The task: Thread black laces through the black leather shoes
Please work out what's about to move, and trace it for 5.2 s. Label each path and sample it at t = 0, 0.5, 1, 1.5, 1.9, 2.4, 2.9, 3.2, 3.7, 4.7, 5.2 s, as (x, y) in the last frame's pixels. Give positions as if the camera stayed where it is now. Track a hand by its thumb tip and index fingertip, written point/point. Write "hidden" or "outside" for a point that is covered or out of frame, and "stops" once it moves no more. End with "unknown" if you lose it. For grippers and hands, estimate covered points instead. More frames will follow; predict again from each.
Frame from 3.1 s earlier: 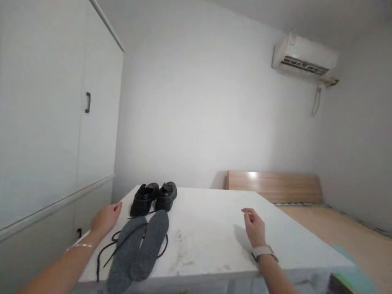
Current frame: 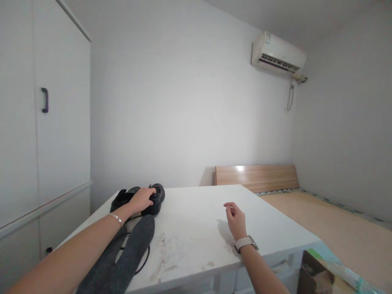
black leather shoe: (155, 200) (178, 201) (184, 219) (190, 228) (194, 237) (195, 239) (194, 235) (194, 236) stops
gray felt insole: (134, 251) (148, 265) (152, 269) (239, 262) (244, 259) (238, 248) (242, 241) (242, 221) (210, 216) hidden hidden
left hand: (158, 199)/(157, 196) (179, 202)/(178, 198) (180, 223)/(184, 218) (190, 236)/(194, 229) (205, 234)/(202, 236) (195, 222)/(192, 215) (189, 202)/(185, 202) stops
right hand: (226, 203)/(225, 208) (214, 212)/(211, 214) (154, 276)/(154, 276) (241, 235)/(229, 250) (249, 261)/(240, 244) (236, 251)/(232, 242) (233, 245)/(237, 240) (232, 221)/(234, 222) (195, 222)/(199, 216) unknown

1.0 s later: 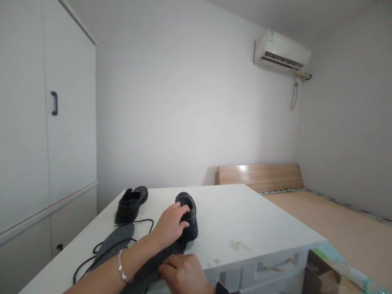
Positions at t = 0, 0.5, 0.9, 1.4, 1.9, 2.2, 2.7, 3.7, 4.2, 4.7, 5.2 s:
black leather shoe: (189, 217) (195, 227) (198, 235) (200, 238) (198, 234) (198, 235) (201, 233) (202, 234) (201, 235) (186, 240) (180, 242)
gray felt insole: (158, 265) (244, 259) (248, 257) (242, 246) (246, 239) (246, 220) (214, 215) hidden hidden hidden hidden
left hand: (185, 222)/(189, 217) (195, 234)/(199, 227) (209, 232)/(207, 234) (200, 220)/(197, 214) (193, 201)/(189, 201) (192, 200)/(189, 200) (191, 200)/(188, 200) (191, 200)/(188, 200) (191, 200)/(189, 200) (188, 197)/(186, 194) (143, 222)/(146, 215)
right hand: (162, 272)/(162, 272) (246, 233)/(234, 248) (254, 258)/(245, 242) (240, 249)/(236, 240) (237, 243)/(241, 238) (236, 219)/(238, 221) (200, 220)/(203, 215) unknown

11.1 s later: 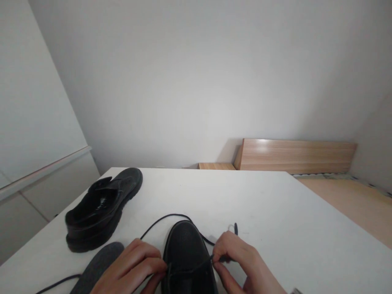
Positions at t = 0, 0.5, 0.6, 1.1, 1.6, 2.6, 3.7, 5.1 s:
black shoelace: (190, 220) (191, 219) (190, 219) (183, 220) (174, 226) (184, 279) (187, 248) hidden
right hand: (222, 264)/(215, 270) (224, 271)/(214, 272) (224, 270)/(213, 271) (213, 268)/(198, 258) (210, 281)/(199, 280) (186, 272)/(180, 267) unknown

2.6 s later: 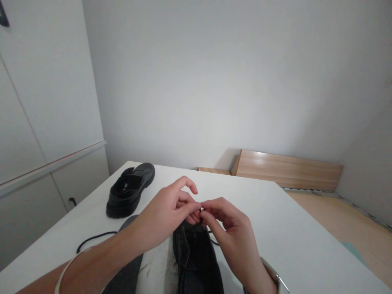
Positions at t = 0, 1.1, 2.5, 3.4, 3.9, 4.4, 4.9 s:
black shoelace: (201, 214) (201, 205) (238, 161) (229, 231) (197, 229) stops
left hand: (204, 204)/(197, 196) (193, 177)/(193, 175) (189, 196)/(185, 183) (158, 128)/(161, 130) unknown
right hand: (202, 211)/(198, 210) (218, 204)/(214, 210) unknown

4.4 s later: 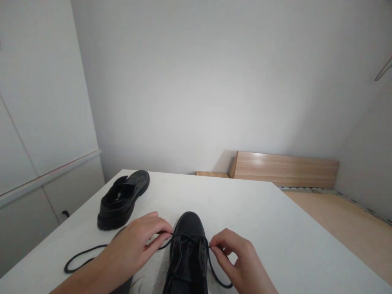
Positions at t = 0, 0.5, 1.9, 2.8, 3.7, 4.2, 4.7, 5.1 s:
black shoelace: (191, 239) (190, 239) (194, 236) (216, 236) (193, 238) stops
left hand: (166, 232)/(171, 240) (169, 239)/(174, 250) (181, 237)/(187, 243) (197, 197)/(198, 195) unknown
right hand: (215, 247)/(210, 253) (213, 247)/(204, 252) (202, 248)/(191, 240) (229, 204)/(229, 213) (289, 223)/(282, 220) (228, 239)/(218, 243) (216, 247)/(205, 252) (214, 248)/(198, 251)

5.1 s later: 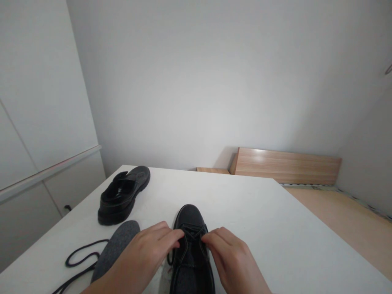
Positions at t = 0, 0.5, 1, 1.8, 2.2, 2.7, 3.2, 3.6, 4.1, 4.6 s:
black shoelace: (192, 232) (192, 231) (197, 230) (212, 232) (206, 232) (205, 232) (191, 237) stops
left hand: (170, 239)/(184, 241) (173, 254)/(186, 249) (180, 240)/(189, 242) (208, 214)/(215, 219) (205, 220)/(210, 221) (205, 226)/(203, 214) (187, 222)/(192, 233) (176, 221)/(180, 225) (159, 227)/(162, 229) (173, 248)/(179, 255)
right hand: (215, 244)/(199, 247) (203, 255)/(192, 252) (209, 248)/(196, 245) (215, 216)/(216, 226) (206, 224)/(207, 221) (203, 227)/(203, 225) (184, 224)/(187, 224) (209, 197)/(203, 194) (236, 211)/(229, 198) (212, 246)/(206, 250)

